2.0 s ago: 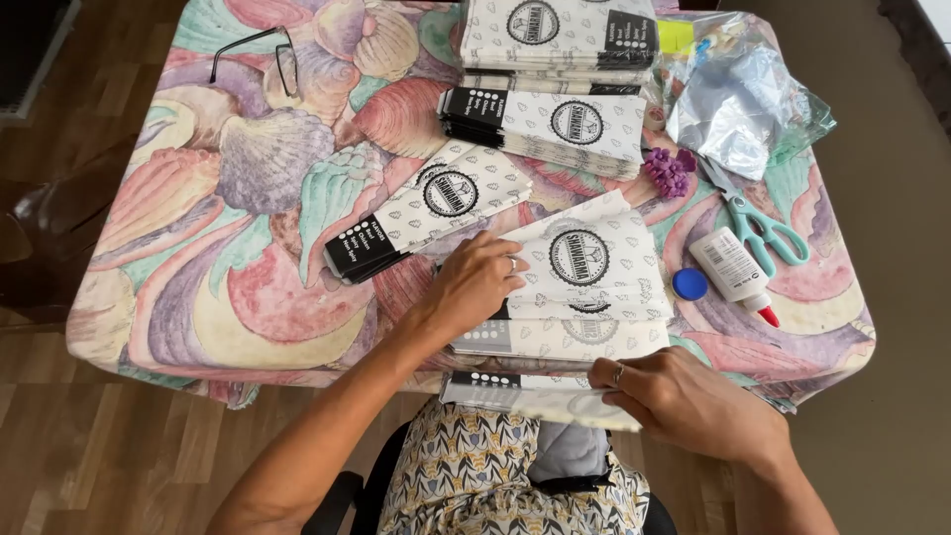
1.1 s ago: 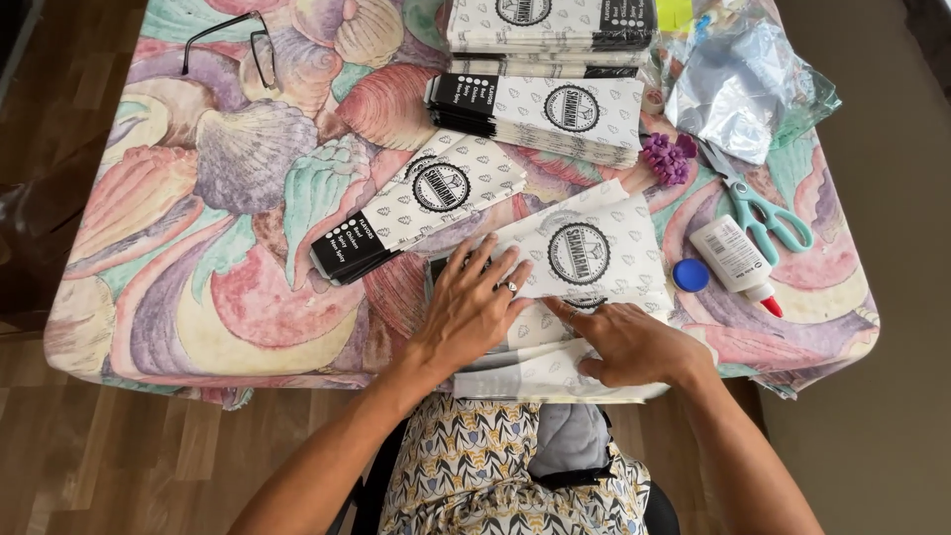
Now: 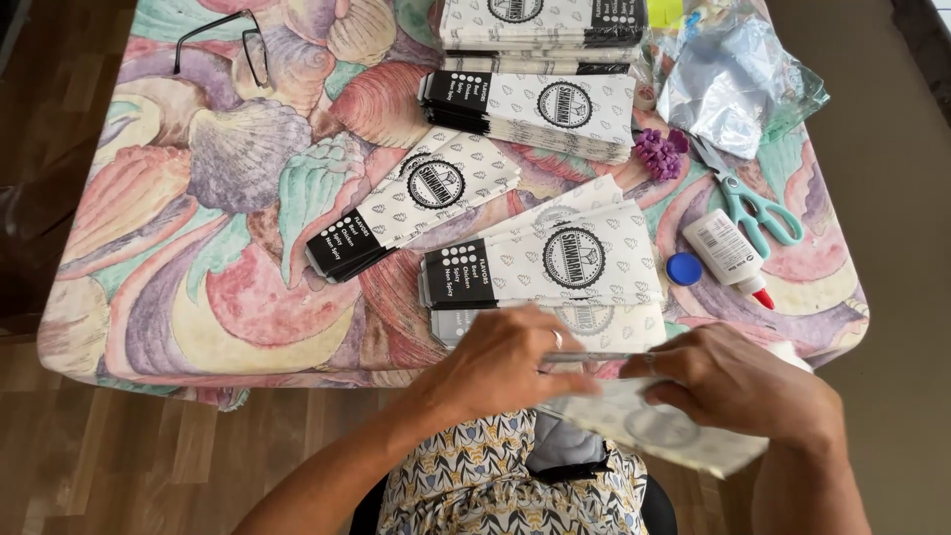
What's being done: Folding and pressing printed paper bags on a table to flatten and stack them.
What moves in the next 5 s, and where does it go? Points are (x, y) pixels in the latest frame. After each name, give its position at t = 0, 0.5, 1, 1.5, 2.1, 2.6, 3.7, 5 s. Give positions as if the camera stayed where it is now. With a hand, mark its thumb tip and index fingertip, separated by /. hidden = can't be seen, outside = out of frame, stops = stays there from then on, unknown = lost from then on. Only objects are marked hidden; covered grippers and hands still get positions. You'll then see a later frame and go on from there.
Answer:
bunch of printed paper bags: (654, 404) (572, 386) (558, 388) (588, 504) (570, 459) (576, 437) (565, 401) (567, 460)
printed paper bag: hidden hidden (579, 328) (551, 246) (542, 270) (543, 270) (545, 274) hidden
printed paper bag: hidden hidden hidden hidden hidden hidden (580, 338) (539, 263)
left hand: (587, 381)/(570, 347) (559, 374)/(554, 359) (552, 342)/(543, 346) (508, 228)/(502, 224) (543, 307)/(552, 264) (573, 325)/(574, 257) (554, 338)/(545, 342) (546, 337)/(541, 267)
right hand: (640, 394)/(618, 376) (595, 373)/(593, 354) (592, 364)/(607, 354) (613, 534)/(643, 522) (593, 465)/(616, 475) (599, 427)/(608, 425) (592, 405)/(590, 388) (585, 458)/(602, 456)

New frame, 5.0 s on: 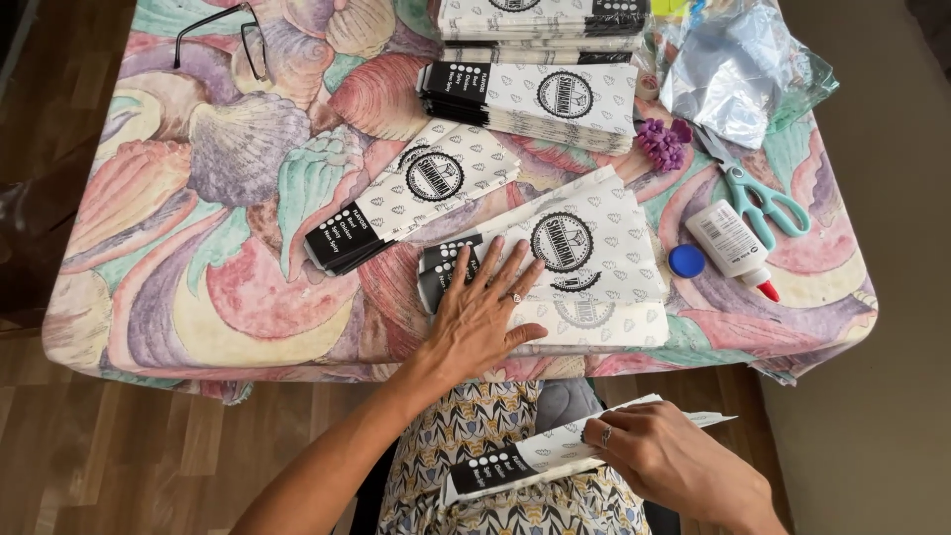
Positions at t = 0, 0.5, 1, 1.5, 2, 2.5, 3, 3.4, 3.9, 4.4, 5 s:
bunch of printed paper bags: (565, 450) (577, 394) (567, 405) (567, 403) (569, 408) (572, 458) (579, 474) (562, 445) (566, 437) (581, 402) (641, 466)
printed paper bag: hidden hidden hidden hidden hidden (547, 264) (546, 238) (542, 247) (541, 255) (546, 252) hidden
left hand: (546, 327)/(541, 257) (556, 394)/(526, 400) (569, 402)/(550, 390) (564, 384)/(549, 376) (568, 389)/(552, 385) (517, 217)/(504, 210) (525, 276)/(528, 260) (544, 285)/(544, 250) (563, 280)/(560, 223) (581, 405)/(567, 383) (526, 209)/(517, 212)
right hand: (583, 448)/(600, 446) (590, 394)/(611, 390) (582, 389)/(588, 367) (588, 389)/(601, 389) (590, 394)/(600, 394) outside (589, 497)/(613, 499) (584, 445)/(604, 470) (569, 442)/(599, 452) (595, 411)/(614, 415) (679, 487)/(644, 436)

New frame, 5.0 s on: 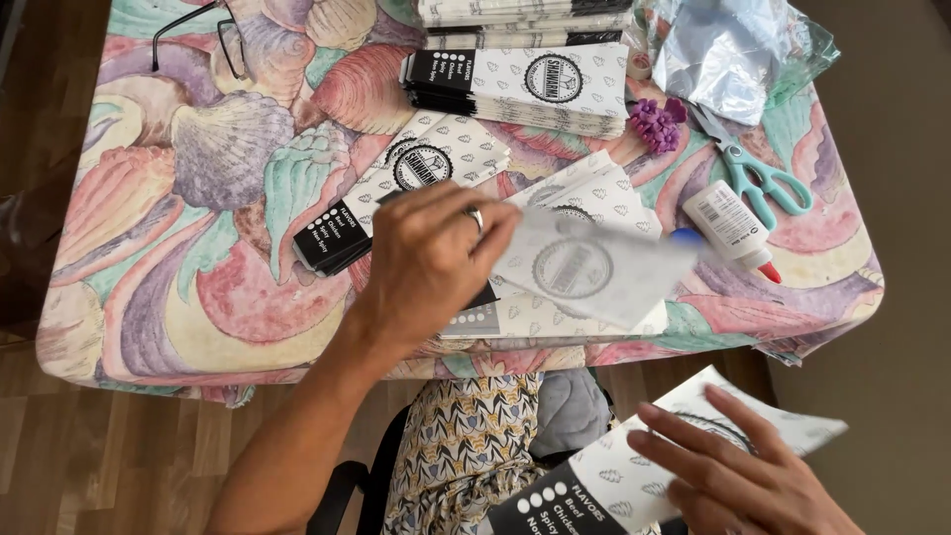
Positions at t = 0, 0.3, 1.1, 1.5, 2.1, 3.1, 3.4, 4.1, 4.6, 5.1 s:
bunch of printed paper bags: (639, 468) (615, 445) (590, 411) (590, 386) (587, 384) (582, 423) (578, 372) (573, 378) (595, 414) (583, 288)
printed paper bag: (550, 260) (543, 226) (540, 252) (542, 251) (542, 251) hidden hidden hidden hidden hidden
printed paper bag: hidden hidden hidden hidden (572, 347) (538, 246) (538, 246) (538, 246) hidden hidden
printed paper bag: hidden hidden hidden hidden hidden hidden hidden (596, 325) (568, 215) (538, 235)
left hand: (512, 207)/(503, 211) (507, 229)/(493, 257) (583, 298)/(573, 209) (573, 386)/(538, 403) (562, 347)/(554, 345) (563, 339)/(535, 325) (542, 358)/(525, 394) (543, 339)/(539, 338) (513, 209)/(506, 205) (453, 231)/(459, 228)
right hand: (678, 488)/(641, 437) (647, 459)/(637, 447) (621, 410)/(622, 403) (599, 385)/(591, 362) (606, 391)/(626, 392) (607, 402)/(619, 409) (584, 383)/(587, 359) (603, 397)/(615, 390) (633, 525)/(634, 484) (674, 270)/(644, 252)

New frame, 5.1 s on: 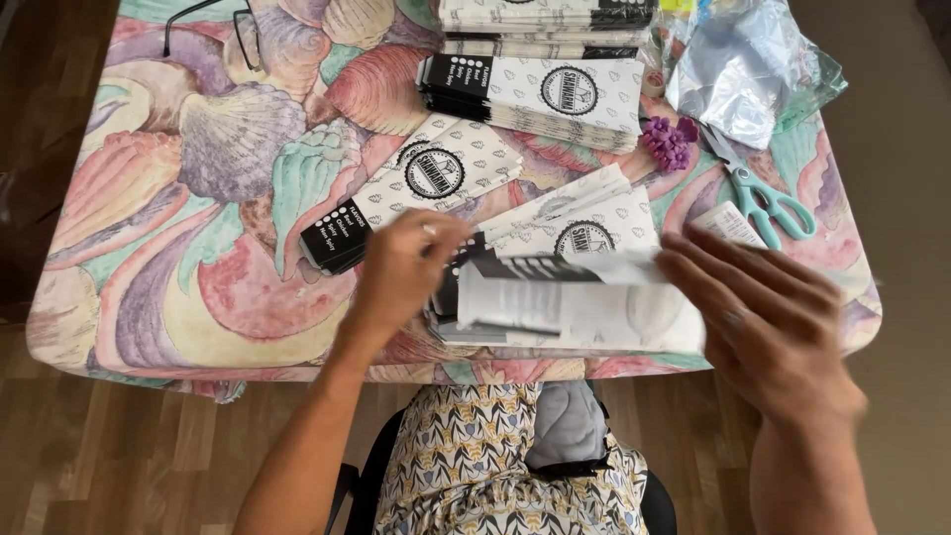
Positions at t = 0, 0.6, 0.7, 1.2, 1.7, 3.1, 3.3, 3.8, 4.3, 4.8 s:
bunch of printed paper bags: (594, 297) (551, 261) (549, 263) (543, 255) (558, 258) hidden hidden hidden hidden hidden
bunch of printed paper bags: (410, 193) (410, 193) (410, 193) (409, 192) (499, 154) (585, 452) (573, 430) (749, 299) (734, 247) (730, 250)
left hand: (462, 233)/(468, 231) (549, 279)/(535, 224) (547, 281)/(529, 228) (423, 228)/(407, 220) (448, 178)/(447, 186) (540, 274)/(530, 271) (540, 271)/(524, 282) (517, 275)/(508, 256) (511, 284)/(513, 243) (512, 272)/(513, 248)
right hand: (686, 284)/(657, 264) (552, 259)/(546, 214) (558, 263)/(553, 213) (563, 275)/(563, 201) (608, 258)/(610, 188) (629, 447)/(656, 466) (611, 444)/(653, 456) (867, 315)/(893, 329) (683, 268)/(705, 243) (566, 300)/(553, 285)

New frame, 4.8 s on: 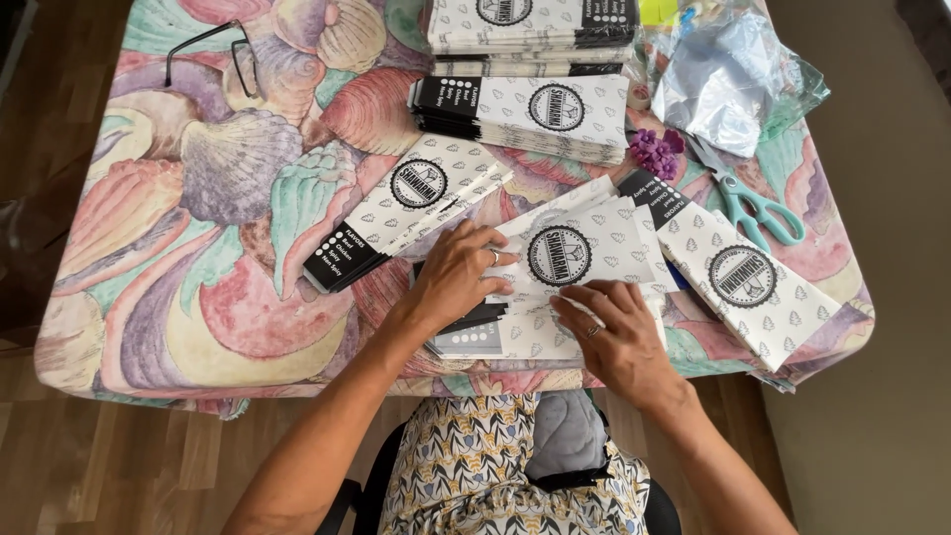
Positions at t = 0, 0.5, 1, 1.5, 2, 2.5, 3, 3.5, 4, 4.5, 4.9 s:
bunch of printed paper bags: (722, 260) (722, 260) (722, 260) (722, 260) (722, 260) (722, 260) (722, 260) (722, 260) (732, 255) (800, 303) (640, 384)
left hand: (507, 288)/(508, 264) (519, 264)/(512, 251) (533, 351)/(513, 292) (535, 348)/(511, 290) (457, 333)/(447, 299) (502, 299)/(473, 259) (515, 276)/(498, 234) (542, 309)/(489, 237) (545, 324)/(508, 294) (664, 345)/(663, 262) (603, 366)/(598, 353)
right hand: (560, 315)/(547, 301) (535, 337)/(529, 302) (533, 336)/(528, 297) (575, 335)/(577, 292) (611, 318)/(614, 289) (597, 325)/(611, 294) (521, 274)/(515, 228) (589, 282)/(622, 230) (753, 283)/(746, 276) (929, 377)/(871, 366) (687, 355)/(668, 344)

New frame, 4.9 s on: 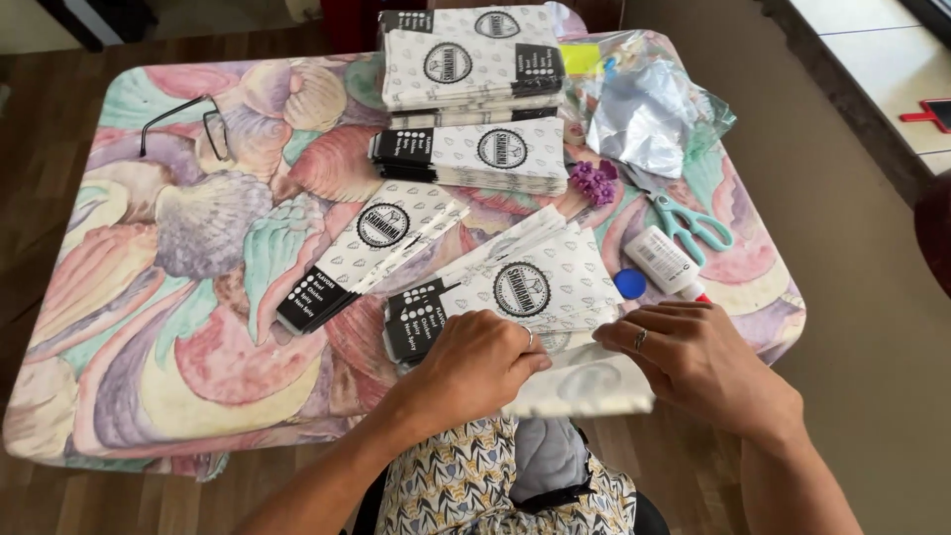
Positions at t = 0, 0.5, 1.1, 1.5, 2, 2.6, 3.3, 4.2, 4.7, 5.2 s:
bunch of printed paper bags: (576, 374) (546, 355) (576, 461) (582, 476) (672, 302) (661, 282) (661, 282) (661, 282) (663, 276) (657, 271)
printed paper bag: hidden hidden (502, 275) (496, 284) (490, 280) (489, 276) (490, 280) (492, 287) (502, 288) (500, 296)
left hand: (550, 366)/(546, 356) (537, 352)/(528, 338) (473, 236)/(461, 236) (465, 265)/(461, 263) (458, 264)/(457, 264) (492, 316)/(476, 285) (493, 354)/(481, 327) (388, 348)/(340, 334) (489, 341)/(481, 256) (499, 347)/(482, 272)
right hand: (615, 345)/(599, 337) (556, 351)/(560, 322) (609, 500)/(597, 473) (608, 500)/(611, 476) (760, 310)/(776, 306) (505, 346)/(495, 324) (493, 353)/(494, 313) (567, 336)/(570, 306) (627, 306)/(646, 282) (711, 286)/(703, 292)

